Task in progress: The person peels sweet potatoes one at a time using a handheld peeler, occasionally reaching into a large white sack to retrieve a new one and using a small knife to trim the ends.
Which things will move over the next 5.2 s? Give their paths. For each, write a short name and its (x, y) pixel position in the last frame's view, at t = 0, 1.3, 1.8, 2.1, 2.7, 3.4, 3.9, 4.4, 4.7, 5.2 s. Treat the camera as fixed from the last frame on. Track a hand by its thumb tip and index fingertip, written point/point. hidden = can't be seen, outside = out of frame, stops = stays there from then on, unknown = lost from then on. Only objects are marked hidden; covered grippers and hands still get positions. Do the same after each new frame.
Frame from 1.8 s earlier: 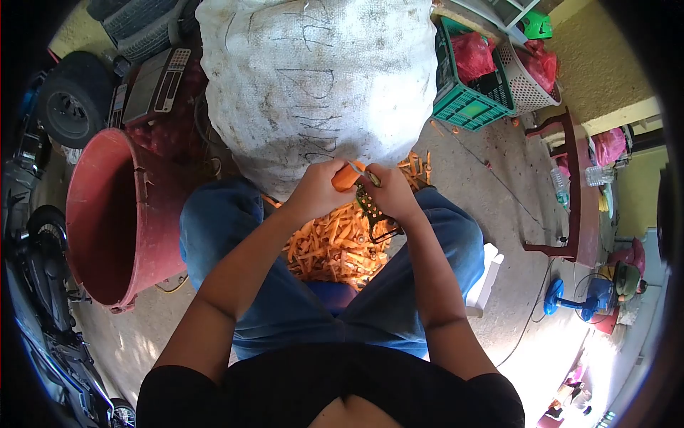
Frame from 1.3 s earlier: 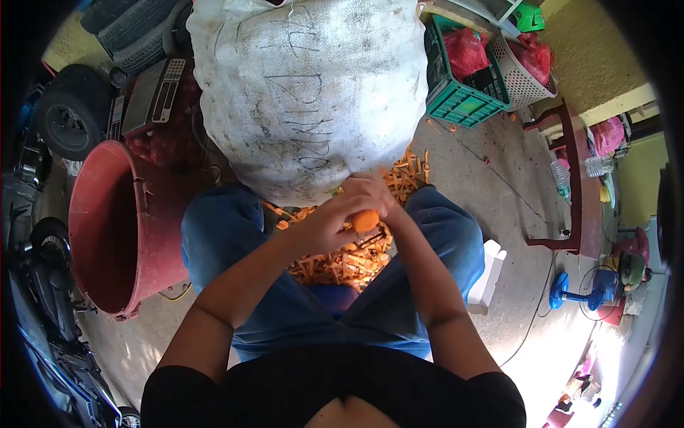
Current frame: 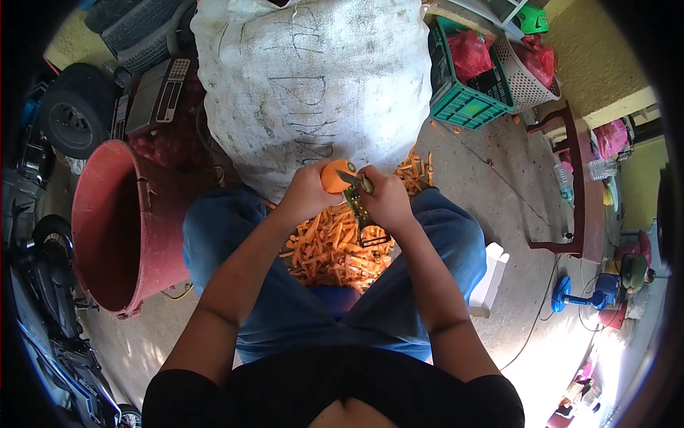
peeled orange carrot: (335, 177) (217, 173) hidden hidden hidden hidden hidden hidden hidden hidden
long tapered orange carrot: hidden hidden hidden hidden hidden outside (341, 212) (352, 212) (351, 223) (342, 203)
green grater-style peeler: (363, 216) (360, 211) (356, 211) (358, 217) (360, 208) (359, 209) (398, 182) (357, 188) (368, 179) (361, 182)
small green-handled knife: (356, 181) (347, 177) (345, 179) (342, 188) (342, 181) (341, 182) (421, 150) (393, 157) (398, 160) (398, 154)
left hand: (342, 193)/(341, 171) (220, 176)/(210, 154) (160, 119)/(153, 113) outside outside outside (345, 182)/(362, 194) (346, 180)/(364, 185) (353, 188)/(369, 200) (343, 174)/(359, 183)
right hand: (361, 187)/(363, 177) (355, 186)/(361, 182) (352, 187)/(357, 181) (356, 196)/(357, 186) (356, 188)/(356, 177) (353, 190)/(355, 180) (410, 149)/(401, 152) (373, 156)/(366, 163) (385, 151)/(385, 155) (378, 152)/(372, 158)

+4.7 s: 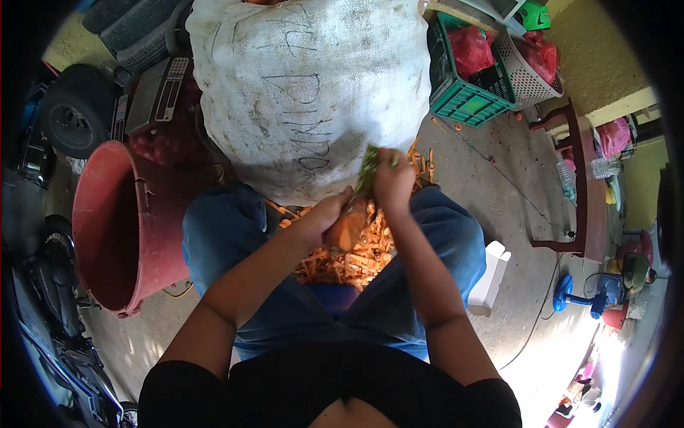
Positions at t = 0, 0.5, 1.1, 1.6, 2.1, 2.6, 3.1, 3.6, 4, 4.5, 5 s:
long tapered orange carrot: (348, 223) (340, 202) (354, 227) (341, 215) (344, 202) (347, 217) (345, 205) (350, 222) (341, 216) (344, 211) (353, 217)
green grater-style peeler: (366, 178) (358, 182) (416, 152) (343, 192) (370, 174) (359, 177) (392, 155) (389, 157) (349, 192) (375, 173) (416, 155)
small green-handled knife: (397, 158) (396, 153) (446, 146) (374, 159) (413, 149) (393, 158) (433, 140) (425, 142) (390, 160) (424, 146) (455, 140)
left hand: (350, 187)/(366, 200) (340, 173)/(356, 182) (355, 197)/(368, 217) (339, 178)/(356, 186) (339, 178)/(356, 185) (346, 181)/(363, 196) (342, 178)/(359, 189) (354, 199)/(368, 217) (338, 180)/(355, 190) (348, 184)/(364, 200) (355, 193)/(369, 210)
right hand: (383, 150)/(383, 154) (375, 150)/(370, 156) (442, 134)/(434, 143) (361, 157)/(360, 162) (391, 145)/(381, 154) (382, 146)/(380, 153) (416, 131)/(408, 137) (412, 135)/(408, 140) (367, 156)/(366, 159) (396, 143)/(390, 147) (441, 133)/(433, 138)

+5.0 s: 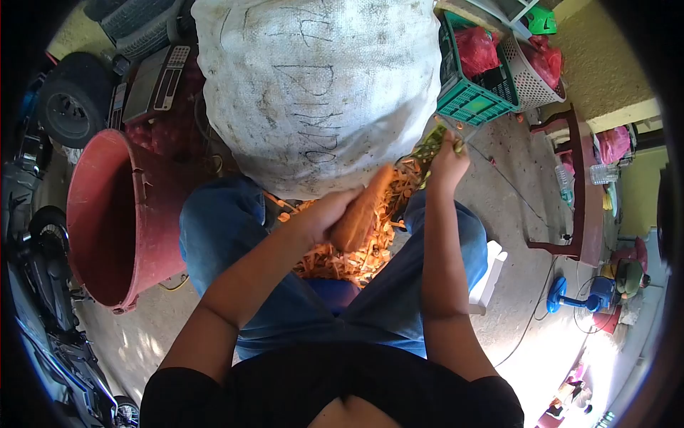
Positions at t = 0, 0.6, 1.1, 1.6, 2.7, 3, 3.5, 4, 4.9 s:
green grater-style peeler: (424, 153) (426, 150) (357, 187) (356, 186) (425, 148) (357, 187) (372, 176) (434, 146) (364, 186)
small green-handled knife: (464, 140) (456, 141) (387, 161) (387, 160) (467, 141) (388, 163) (420, 149) (469, 141) (406, 162)
left hand: (363, 189)/(375, 207) (363, 195)/(376, 213) (350, 175)/(368, 187) (348, 171)/(368, 183) (359, 183)/(374, 194) (349, 179)/(366, 185) (357, 178)/(374, 191) (364, 190)/(379, 209) (353, 185)/(367, 195)
right hand: (450, 132)/(441, 137) (449, 128)/(444, 134) (380, 149)/(379, 153) (370, 152)/(371, 154) (450, 130)/(439, 136) (374, 154)/(375, 159) (395, 144)/(391, 147) (456, 126)/(447, 128) (384, 152)/(383, 154)

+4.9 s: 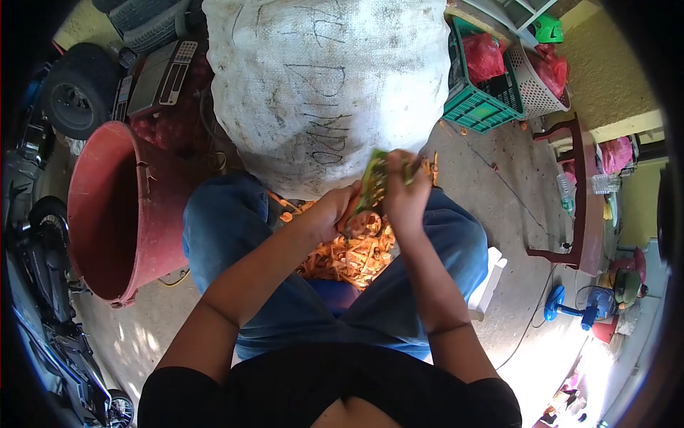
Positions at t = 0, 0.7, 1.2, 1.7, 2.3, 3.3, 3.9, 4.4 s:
long tapered orange carrot: (355, 211) (355, 218) (355, 195) (352, 185) (348, 189) (351, 202) (364, 205) (360, 208)
green grater-style peeler: (371, 188) (411, 169) (395, 173) (386, 169) (376, 173) (366, 183) (430, 156) (368, 181)
small green-handled knife: (414, 166) (462, 154) (428, 151) (424, 150) (424, 148) (416, 160) (468, 149) (407, 154)
left hand: (358, 187)/(373, 198) (363, 191)/(375, 206) (357, 177)/(365, 178) (351, 167)/(354, 161) (341, 172)/(360, 179) (353, 177)/(372, 180) (363, 185)/(377, 199) (359, 179)/(376, 191)
right hand: (392, 155)/(390, 158) (442, 141)/(433, 144) (424, 140)/(420, 144) (411, 139)/(409, 143) (399, 145)/(390, 149) (393, 153)/(386, 156) (455, 136)/(446, 139) (389, 150)/(386, 154)

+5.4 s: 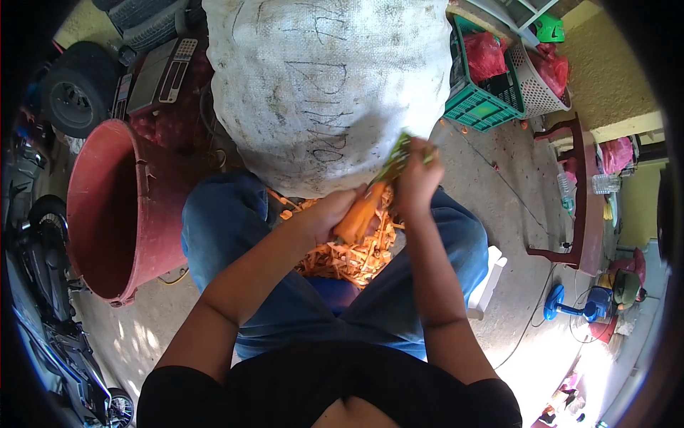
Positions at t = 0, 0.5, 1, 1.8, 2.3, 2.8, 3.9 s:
long tapered orange carrot: (360, 214) (359, 212) (365, 179) (381, 214) (349, 186) (357, 178) (350, 167)
green grater-style peeler: (392, 164) (367, 187) (414, 181) (398, 225) (364, 218) (384, 204) (375, 205)
small green-handled knife: (433, 154) (408, 161) (438, 156) (387, 174) (373, 159) (400, 152) (371, 174)
left hand: (360, 182)/(377, 203) (354, 174)/(374, 188) (371, 200)/(366, 189) (378, 228)/(377, 213) (370, 193)/(368, 172) (344, 191)/(345, 169) (348, 182)/(343, 166)
right hand: (416, 141)/(411, 145) (392, 153)/(388, 158) (427, 147)/(427, 147) (376, 175)/(379, 172) (353, 180)/(344, 176) (382, 161)/(374, 162) (373, 183)/(379, 171)

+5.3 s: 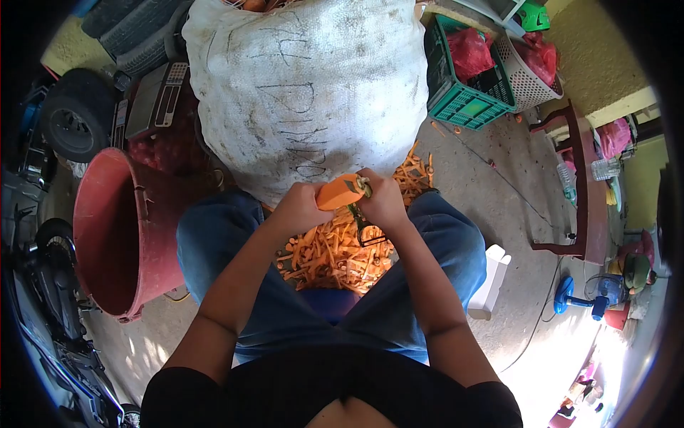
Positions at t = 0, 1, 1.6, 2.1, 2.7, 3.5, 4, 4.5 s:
long tapered orange carrot: (338, 194) (136, 169) hidden hidden hidden hidden hidden hidden
thick unpeeled carrot: hidden hidden hidden hidden hidden hidden (269, 34) (328, 182)
green grater-style peeler: (364, 220) (348, 216) (355, 217) (363, 213) (367, 206) (366, 210) (375, 199) (390, 201)
small green-handled knife: (358, 187) (334, 193) (340, 192) (347, 189) (352, 180) (350, 182) (367, 169) (394, 173)
left hand: (333, 211)/(330, 192) (141, 175)/(130, 164) (125, 233)/(123, 233) outside (251, 6)/outside (241, 12)/outside (222, 30)/(246, 33) (332, 203)/(346, 190)
right hand: (358, 192)/(358, 179) (343, 200)/(343, 189) (347, 197)/(348, 187) (355, 193)/(356, 182) (359, 185)/(360, 174) (359, 189)/(359, 177) (370, 179)/(372, 170) (384, 171)/(384, 169)

